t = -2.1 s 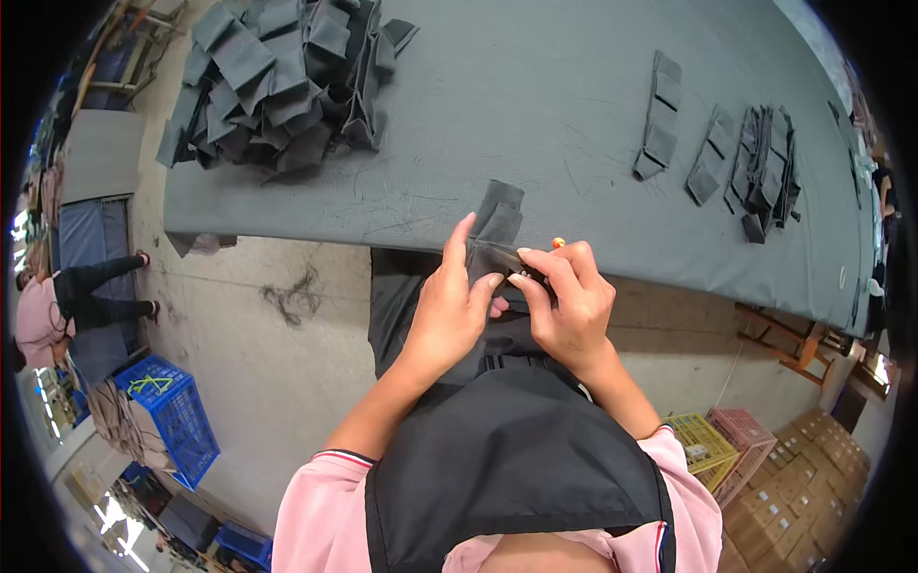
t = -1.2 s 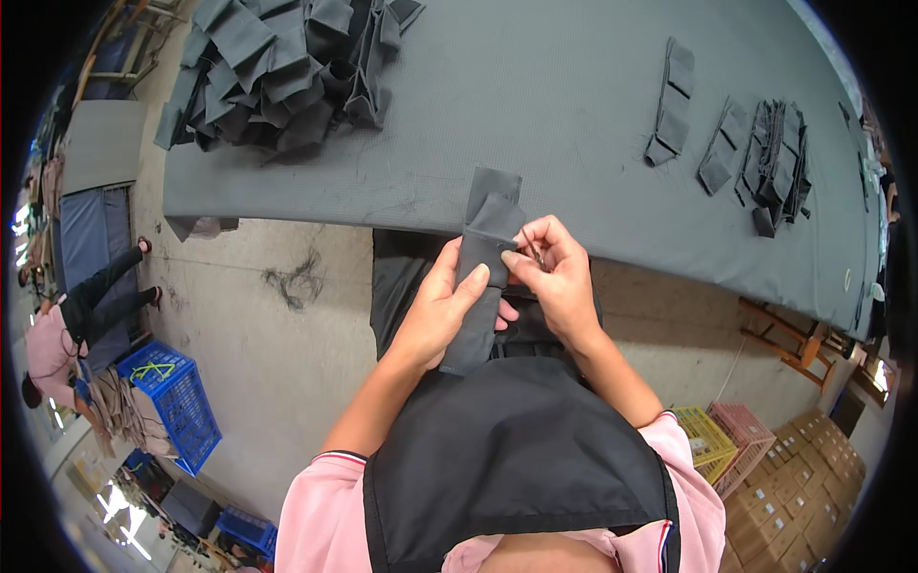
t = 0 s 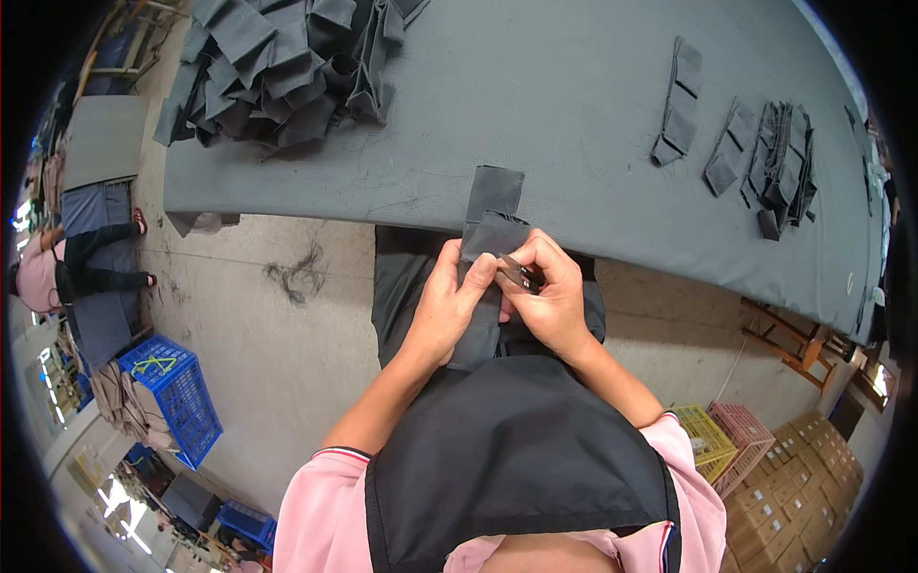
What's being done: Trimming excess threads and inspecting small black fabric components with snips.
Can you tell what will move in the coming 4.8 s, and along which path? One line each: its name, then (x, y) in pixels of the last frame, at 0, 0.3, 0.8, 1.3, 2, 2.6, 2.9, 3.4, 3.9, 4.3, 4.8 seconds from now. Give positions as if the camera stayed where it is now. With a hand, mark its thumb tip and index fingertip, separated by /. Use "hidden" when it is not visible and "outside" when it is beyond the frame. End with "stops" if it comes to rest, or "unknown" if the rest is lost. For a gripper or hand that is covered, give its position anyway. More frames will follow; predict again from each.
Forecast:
black thread snips with orange cord: (522, 275) (514, 280) (546, 283) (553, 271) (571, 237) (562, 273) (559, 249) (547, 242) (558, 247) (545, 243) (550, 247)
left hand: (489, 258)/(483, 245) (502, 268)/(495, 244) (478, 237)/(487, 224) (473, 250)/(481, 231) (477, 258)/(488, 243) (481, 264)/(494, 243) (481, 257)/(494, 243) (484, 257)/(497, 244) (483, 259)/(496, 244) (485, 264)/(496, 247) (485, 263)/(493, 240)
right hand: (503, 284)/(499, 270) (509, 275)/(491, 245) (538, 290)/(550, 264) (544, 280)/(552, 258) (536, 242)/(550, 215) (527, 270)/(550, 234) (550, 256)/(567, 232) (547, 250)/(556, 229) (550, 251)/(565, 233) stops

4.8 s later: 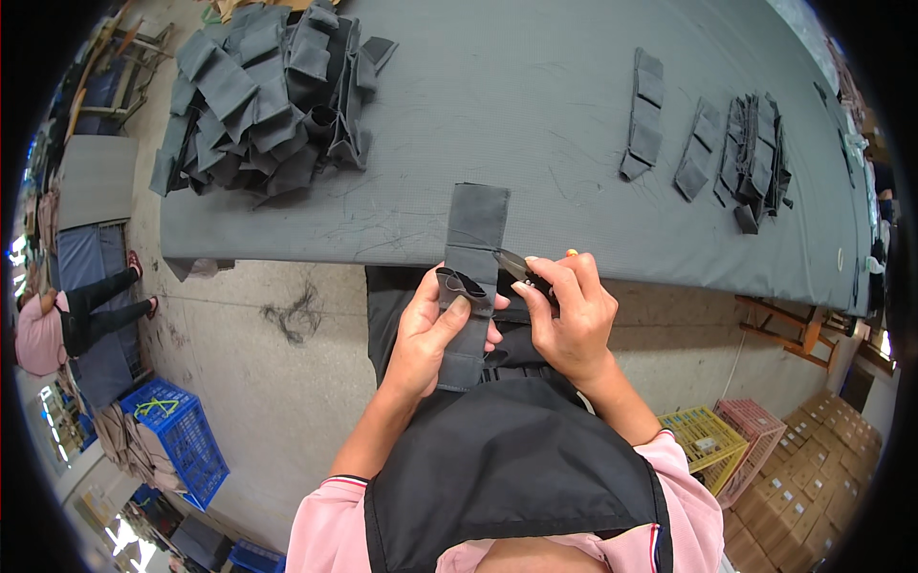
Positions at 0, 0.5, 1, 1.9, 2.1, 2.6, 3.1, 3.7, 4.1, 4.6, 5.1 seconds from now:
dark grey fabric strip with loop: (469, 285) (468, 284) (468, 284) (477, 292) (477, 294) (479, 296) (477, 294) (412, 240) (413, 243) (412, 244) (405, 242)
black thread snips with orange cord: (528, 274) (545, 273) (522, 274) (503, 276) (505, 277) (507, 278) (519, 268) (502, 339) (487, 338) (484, 340) (473, 338)
left hand: (468, 294)/(475, 272) (464, 293)/(474, 276) (464, 293)/(471, 271) (478, 308)/(463, 256) (479, 312)/(471, 260) (479, 315)/(471, 261) (474, 308)/(471, 261) (394, 217)/(408, 213) (394, 216)/(408, 212) (393, 217)/(406, 213) (387, 217)/(398, 211)
right hand: (523, 281)/(535, 263) (532, 280)/(542, 263) (517, 278)/(530, 264) (501, 283)/(511, 262) (499, 284)/(508, 263) (504, 284)/(511, 261) (507, 279)/(510, 261) (498, 347)/(503, 326) (486, 348)/(490, 328) (485, 347)/(485, 328) (472, 346)/(476, 328)

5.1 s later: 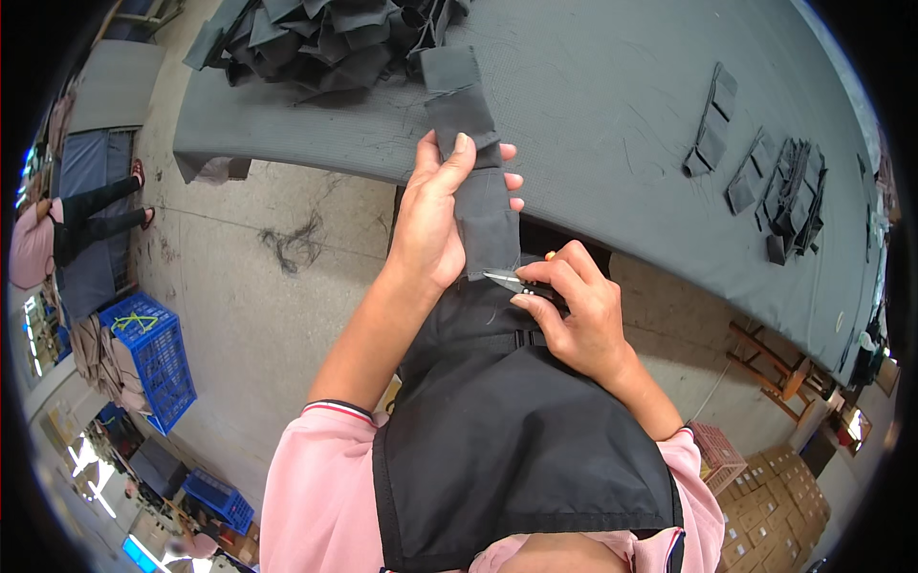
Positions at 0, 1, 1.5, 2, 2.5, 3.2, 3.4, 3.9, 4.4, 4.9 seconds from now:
dark grey fabric strip with loop: (475, 166) (430, 145) (429, 153) (491, 139) (498, 157) (500, 168) (501, 169) (509, 175) stops
black thread snips with orange cord: (525, 286) (535, 275) (536, 263) (553, 228) (512, 316) (560, 254) (557, 254) (550, 255) (559, 257) (564, 259)
left hand: (466, 132)/(472, 132) (405, 130)/(408, 119) (394, 132)/(408, 122) (478, 127)/(494, 117) (490, 116)/(490, 109) (493, 129)/(485, 112) (491, 129)/(483, 115) (501, 133)/(503, 129) (501, 130)/(494, 114) (502, 133)/(492, 117)
right hand: (520, 295)/(532, 275) (527, 283)/(546, 263) (526, 269)/(543, 249) (522, 239)/(533, 192) (517, 312)/(514, 290) (548, 265)/(561, 238) (541, 270)/(552, 240) (551, 271)/(559, 248) (548, 272)/(555, 243) (548, 268)/(560, 238)

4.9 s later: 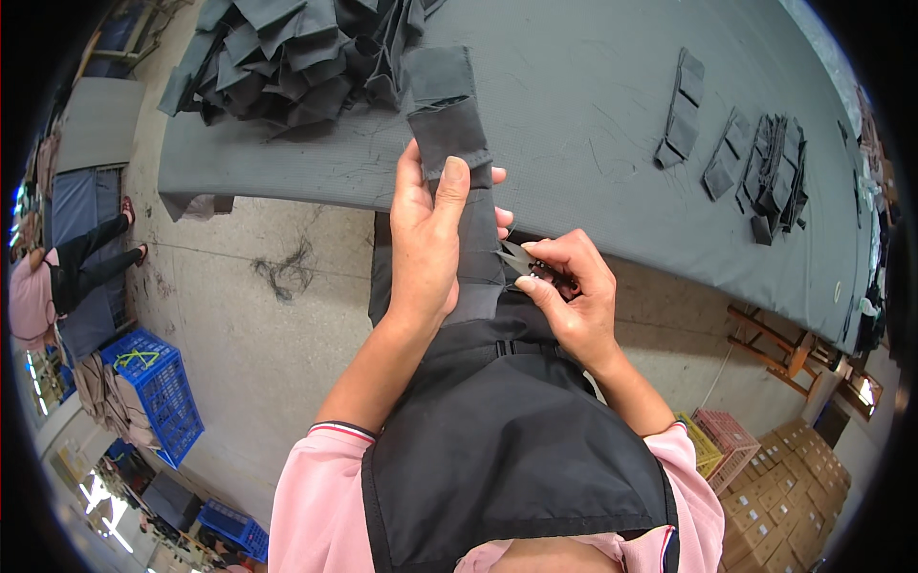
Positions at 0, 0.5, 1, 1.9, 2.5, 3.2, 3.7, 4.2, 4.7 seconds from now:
dark grey fabric strip with loop: (469, 191) (476, 200) (480, 203) (476, 203) (473, 203) (468, 196) (465, 197) (464, 202) (445, 188)
black thread snips with orange cord: (535, 268) (524, 271) (502, 279) (530, 295) (519, 289) (553, 278) (531, 292) (518, 300) (521, 271)
left hand: (457, 153)/(450, 136) (461, 158)/(467, 151) (467, 167)/(462, 144) unknown
right hand: (520, 279)/(530, 248) (532, 289)/(532, 264) (507, 295)/(520, 275) (535, 309)/(548, 294) (523, 305)/(535, 290) (547, 284)/(555, 257) (523, 304)/(541, 274) (524, 306)/(535, 284) (488, 285)/(516, 282)

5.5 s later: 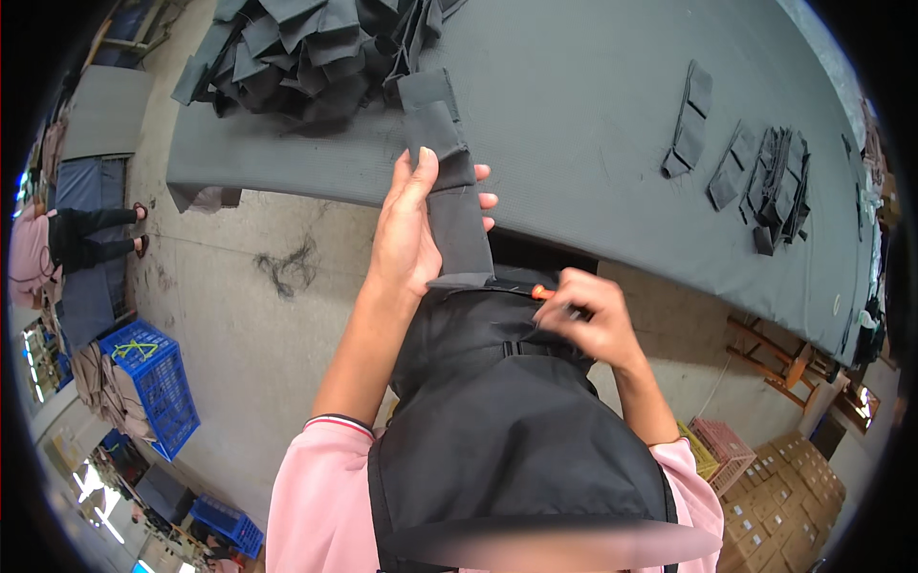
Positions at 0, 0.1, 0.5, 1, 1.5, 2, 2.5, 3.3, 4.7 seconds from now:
dark grey fabric strip with loop: (450, 183) (456, 183) (489, 220) (510, 250) (484, 264) (486, 261) (492, 265) (498, 279) (475, 247)
black thread snips with orange cord: (571, 309) (604, 278) (526, 236) (588, 171) (563, 255) (549, 279) (559, 273) (529, 275) (520, 319)
left hand: (428, 146)/(448, 149) (432, 144)/(448, 143) (468, 193)/(460, 161) (514, 265)/(498, 241) (504, 287)/(477, 248) (508, 297)/(485, 239) (514, 304)/(491, 246) (518, 331)/(499, 260) (438, 141)/(457, 162)
right hand: (546, 314)/(545, 311) (561, 279)/(561, 284) (511, 232)/(502, 189) (559, 173)/(559, 188) (538, 254)/(550, 229) (540, 287)/(552, 262) (549, 279)/(562, 257) (527, 284)/(542, 267) (503, 300)/(479, 293)

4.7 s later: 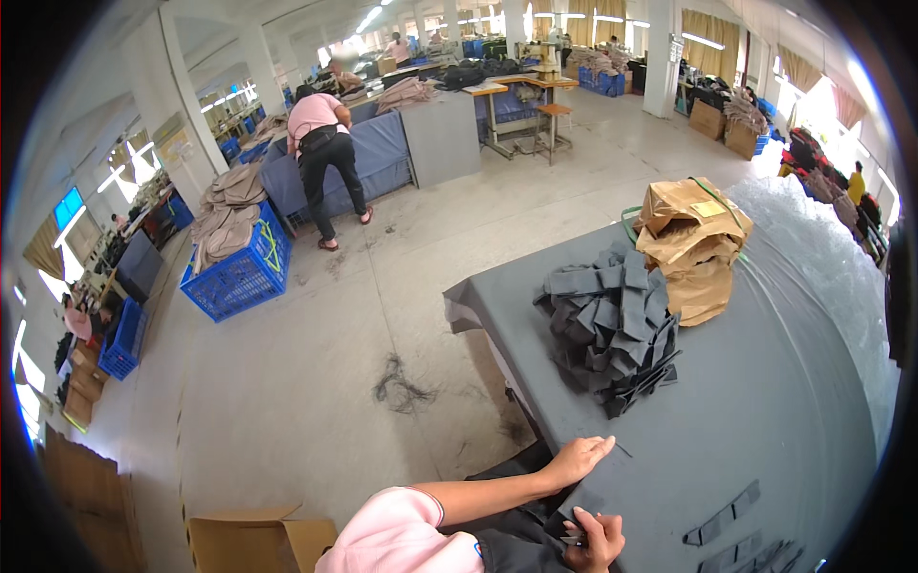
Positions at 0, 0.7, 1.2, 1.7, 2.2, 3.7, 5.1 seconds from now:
dark grey fabric strip with loop: (584, 494) (613, 482) (608, 492) (610, 473) (608, 491) (599, 493) (597, 499)
black thread snips with orange cord: (575, 534) (640, 509) (634, 510) (635, 494) (624, 511) (604, 524) (604, 531)
left hand: (614, 441)/(607, 457) (621, 506)/(632, 490) (607, 498)/(597, 493) (607, 472)/(596, 474) (608, 487)/(593, 489) stops
right hand: (576, 522)/(576, 508) (629, 497)/(625, 504) (619, 501)/(616, 512) (619, 492)/(634, 486) (616, 513)/(634, 504) (600, 515)/(619, 499) (597, 531)/(613, 523)

